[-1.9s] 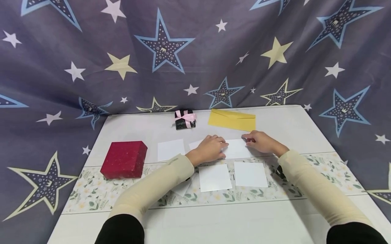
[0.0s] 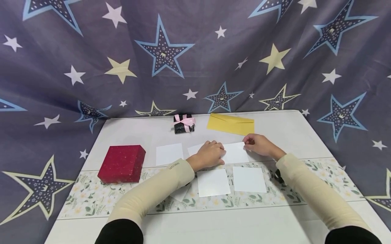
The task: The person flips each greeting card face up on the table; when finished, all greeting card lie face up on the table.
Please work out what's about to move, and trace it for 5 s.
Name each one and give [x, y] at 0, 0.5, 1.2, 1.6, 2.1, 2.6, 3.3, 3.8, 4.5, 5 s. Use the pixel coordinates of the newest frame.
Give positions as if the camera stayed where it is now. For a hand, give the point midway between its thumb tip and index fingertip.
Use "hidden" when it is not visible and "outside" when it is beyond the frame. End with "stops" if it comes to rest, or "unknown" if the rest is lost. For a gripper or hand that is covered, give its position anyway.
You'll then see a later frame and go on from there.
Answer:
white greeting card with red calligraphy: [235, 152] [235, 151] [236, 145] [239, 142] [240, 146] [240, 149] stops
left hand: [221, 158] [216, 149] [217, 147] [222, 142] [225, 149] [224, 153] [224, 153] [224, 153] [233, 177] [231, 186]
right hand: [239, 144] [241, 143] [245, 140] [248, 139] [244, 146] [243, 147] [243, 148] [245, 149] [253, 163] [256, 169]

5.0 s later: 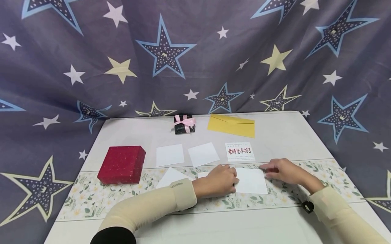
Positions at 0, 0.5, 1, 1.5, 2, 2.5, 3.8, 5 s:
white greeting card with red calligraphy: [250, 181] [250, 181] [251, 180] [251, 180] [251, 173] [251, 165] [251, 173] [251, 175]
left hand: [232, 187] [231, 187] [230, 187] [235, 182] [232, 165] [232, 165] [234, 174] [232, 177]
right hand: [258, 171] [258, 171] [257, 171] [255, 170] [259, 166] [262, 162] [255, 172] [254, 172]

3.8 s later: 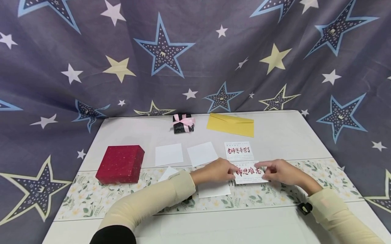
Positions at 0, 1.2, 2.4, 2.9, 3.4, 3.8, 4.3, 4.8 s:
left hand: [233, 174] [231, 177] [192, 158] stops
right hand: [254, 171] [253, 172] [217, 149] [207, 146] [207, 145] [207, 146] [206, 144] [207, 142]

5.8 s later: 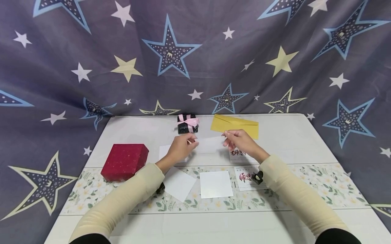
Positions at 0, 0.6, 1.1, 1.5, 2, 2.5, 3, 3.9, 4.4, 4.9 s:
sunflower greeting card: [210, 144] [210, 141] [211, 147] [212, 152] stops
left hand: [194, 142] [194, 145] [199, 149] [200, 152] [199, 154] [197, 154] [198, 154] [210, 162] [211, 175] [205, 189]
right hand: [219, 135] [218, 142] [217, 147] [216, 151] [216, 152] [215, 153] [215, 153] [229, 149] [229, 164] [224, 173]

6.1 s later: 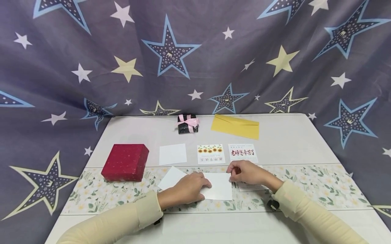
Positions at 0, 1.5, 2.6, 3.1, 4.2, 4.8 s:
white greeting card with red calligraphy: [217, 186] [215, 182] [212, 170] [216, 160] [217, 170] [218, 182]
left hand: [203, 191] [198, 179] [198, 171] [198, 156] [200, 160] [205, 178]
right hand: [225, 176] [223, 172] [224, 169] [225, 158] [223, 164] [223, 174]

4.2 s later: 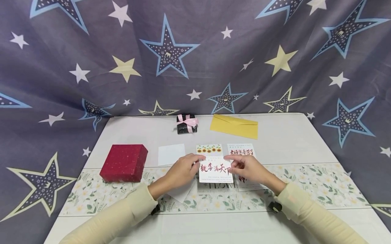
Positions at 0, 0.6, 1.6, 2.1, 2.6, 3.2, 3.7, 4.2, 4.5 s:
white greeting card with red calligraphy: [216, 169] [217, 182] stops
left hand: [200, 160] [204, 178] [204, 180] [204, 180] [194, 169] [179, 164] [177, 166] stops
right hand: [222, 164] [222, 174] [220, 176] [220, 175] [218, 171] [198, 163] [195, 155] [181, 148] [178, 150]

